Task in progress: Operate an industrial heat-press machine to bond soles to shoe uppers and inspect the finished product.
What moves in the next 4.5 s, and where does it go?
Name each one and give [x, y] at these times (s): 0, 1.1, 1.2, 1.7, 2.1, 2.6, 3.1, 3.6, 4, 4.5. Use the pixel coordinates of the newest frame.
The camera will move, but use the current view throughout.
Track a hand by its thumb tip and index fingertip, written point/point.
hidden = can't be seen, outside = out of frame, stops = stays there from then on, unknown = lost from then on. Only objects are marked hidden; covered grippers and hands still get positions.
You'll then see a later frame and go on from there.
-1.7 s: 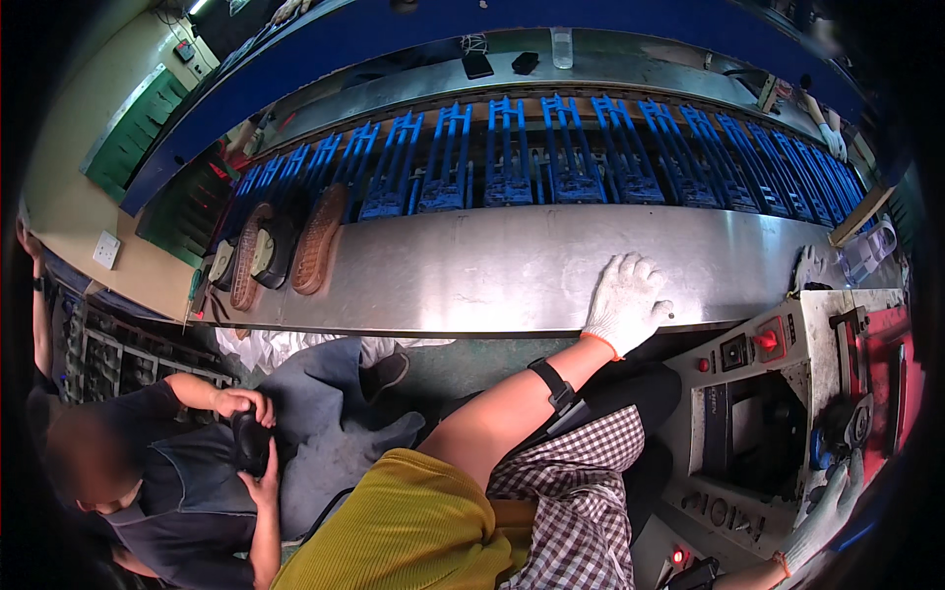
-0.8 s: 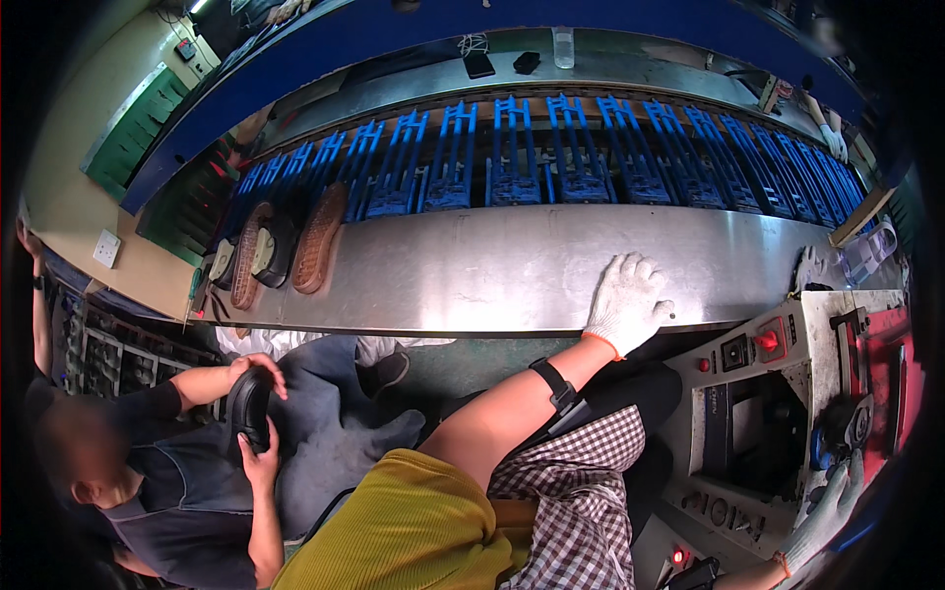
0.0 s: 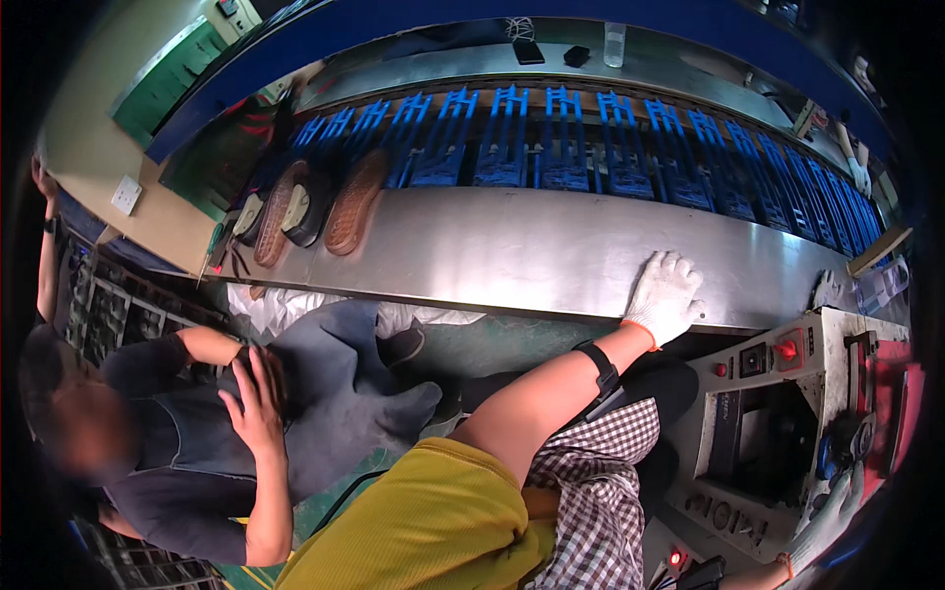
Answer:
tape-wrapped latch lever: [830, 475] [844, 409] stops
black lace-up shoe on last: hidden hidden hidden [873, 429] [874, 467] [810, 423] [706, 398] [705, 406] [701, 408] [733, 510]
right hand: [847, 479]/[856, 467] [824, 435]/[840, 409] [824, 450]/[837, 423] [882, 387]/[899, 407] unknown

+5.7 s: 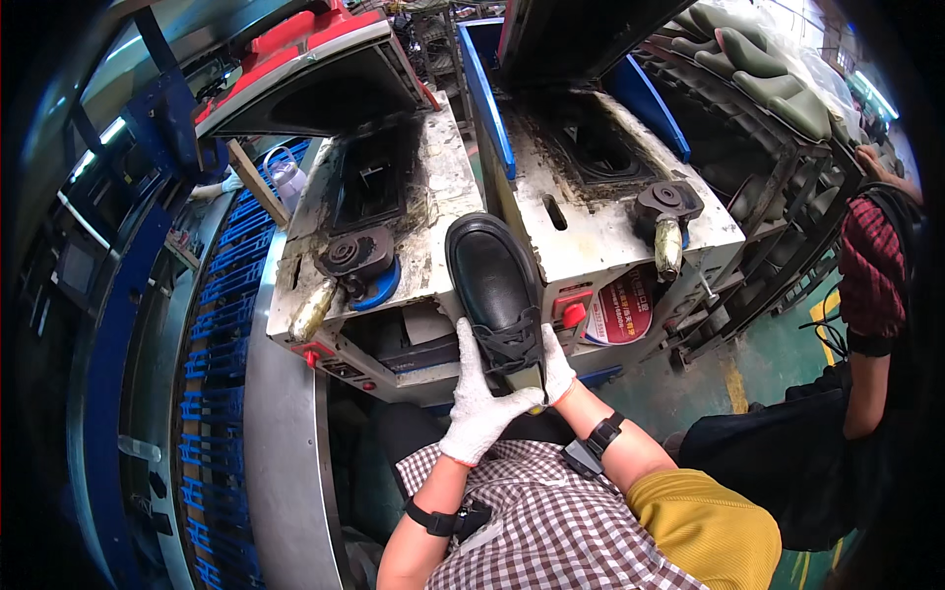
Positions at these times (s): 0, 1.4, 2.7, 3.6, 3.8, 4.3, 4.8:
black lace-up shoe on last: [498, 302] [560, 268] [549, 275] [538, 280] [517, 312] [286, 437] [233, 387]
left hand: [540, 394]/[459, 319] [570, 369]/[549, 314] [550, 346]/[532, 273] [515, 347]/[467, 303] [576, 409]/[494, 328] [328, 469]/[325, 452] [217, 368]/[227, 370]
right hand: [546, 320]/[496, 321] [588, 300]/[540, 292] [597, 307]/[534, 296] [539, 350]/[464, 359] [609, 529]/[510, 521] [360, 410]/[343, 385] [445, 378]/[443, 369]

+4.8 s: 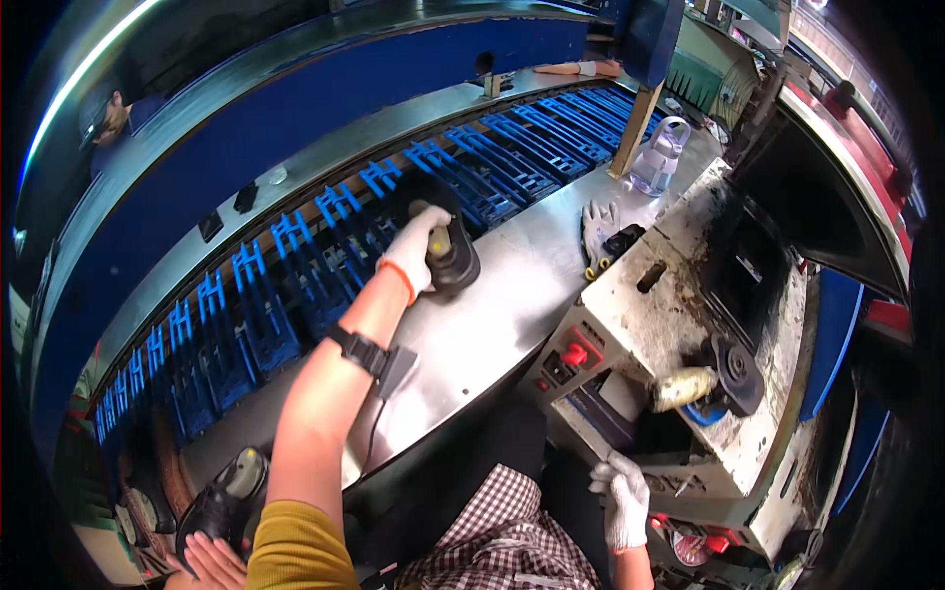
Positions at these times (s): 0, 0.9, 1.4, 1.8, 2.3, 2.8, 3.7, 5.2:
black lace-up shoe on last: [443, 246] [485, 155] stops
black lace-up shoe on last: [222, 504] [222, 504] [222, 504] [222, 504] [222, 504] [222, 504] [247, 482] [581, 490]
left hand: [448, 213]/[450, 221] [505, 259]/[459, 233] [373, 444]/[325, 420] [388, 424]/[349, 399] [392, 424]/[358, 400] [391, 425]/[359, 402] [199, 466]/[172, 453] [566, 477]/[571, 428]
right hand: [616, 476]/[612, 457] [607, 464]/[597, 449] [559, 460]/[545, 449] [583, 449]/[566, 445] [578, 451]/[562, 449] [575, 453]/[562, 453] [578, 456]/[562, 454] [608, 497]/[580, 483]

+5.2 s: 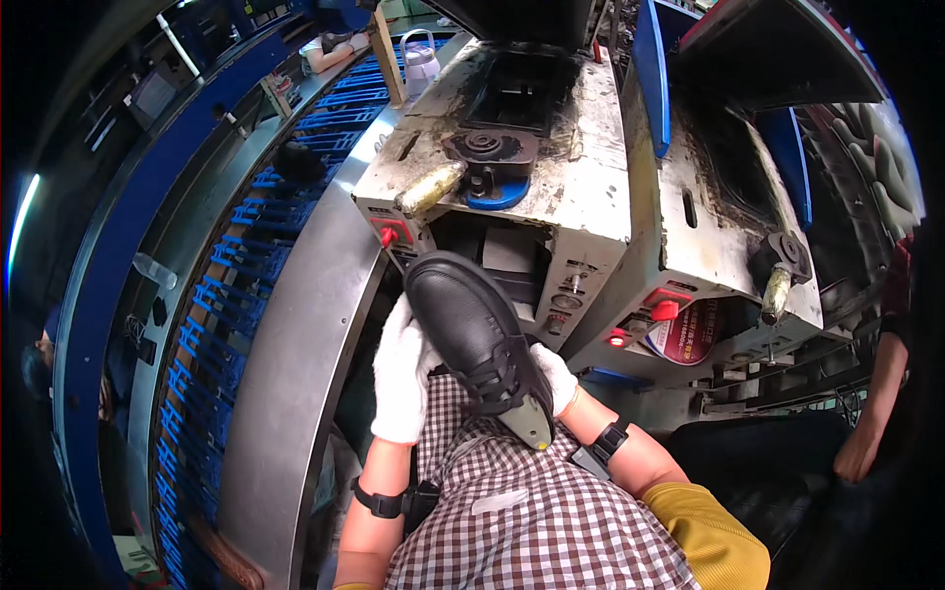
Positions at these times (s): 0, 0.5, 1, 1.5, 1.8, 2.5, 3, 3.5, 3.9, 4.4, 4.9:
black lace-up shoe on last: [300, 164] [300, 164] [300, 164] [300, 164] [300, 164] [300, 164] [307, 162] [299, 263] [389, 347] [441, 341] [450, 338]
black lace-up shoe on last: [477, 342] [516, 320] [509, 321] [510, 323] [509, 335] [513, 365] [509, 357] [504, 348] [498, 335] [514, 336] [517, 342]
left hand: [414, 325]/[414, 292] [458, 309]/[457, 276] [456, 310]/[452, 279] [454, 310]/[454, 282] [460, 310]/[465, 286] [295, 157]/[282, 187] [316, 150]/[317, 159] [304, 319]/[291, 300] [420, 414]/[357, 365] [461, 410]/[408, 357] [470, 408]/[408, 352]
right hand: [529, 342]/[493, 344] [555, 322]/[492, 328] [553, 325]/[489, 331] [555, 329]/[492, 332] [555, 350]/[502, 343] [544, 362]/[518, 366] [565, 366]/[540, 370] [537, 349]/[501, 353] [532, 347]/[476, 352] [546, 351]/[501, 346] [549, 357]/[506, 344]

